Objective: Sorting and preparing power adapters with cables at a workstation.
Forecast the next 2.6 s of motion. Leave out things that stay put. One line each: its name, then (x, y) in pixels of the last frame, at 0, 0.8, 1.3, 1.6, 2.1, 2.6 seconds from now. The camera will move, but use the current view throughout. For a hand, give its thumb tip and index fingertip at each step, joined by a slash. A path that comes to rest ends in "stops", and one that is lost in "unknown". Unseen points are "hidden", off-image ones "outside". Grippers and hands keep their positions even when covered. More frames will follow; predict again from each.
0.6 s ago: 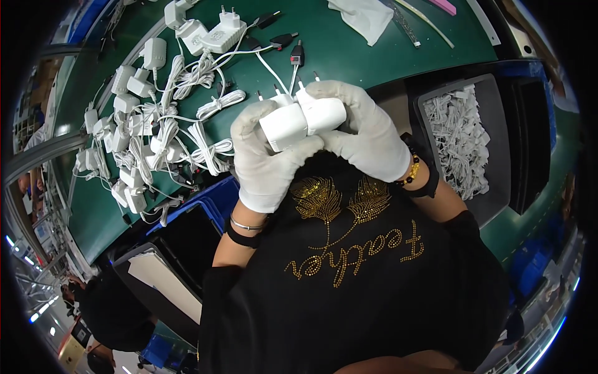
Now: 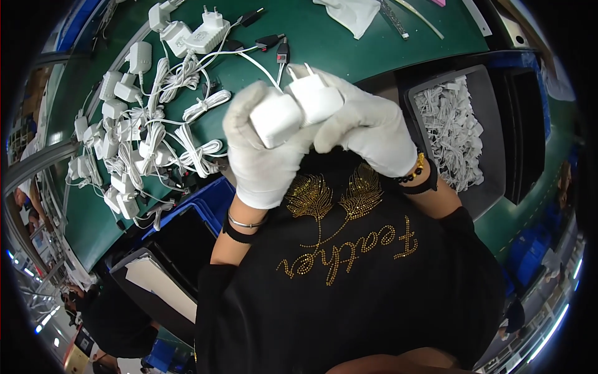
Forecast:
pair of white power adapters with cables: (296, 108) (258, 64) (303, 16) (302, 26) (297, 26) (310, 10)
bunch of white power adapters with bundled cables: hidden outside outside outside outside (175, 15)
left hand: (318, 132)/(260, 89) (273, 80)/(204, 22) unknown
right hand: (322, 135)/(304, 82) (266, 114)/(260, 24) outside (330, 14)/(293, 12) (321, 6)/(289, 10) outside

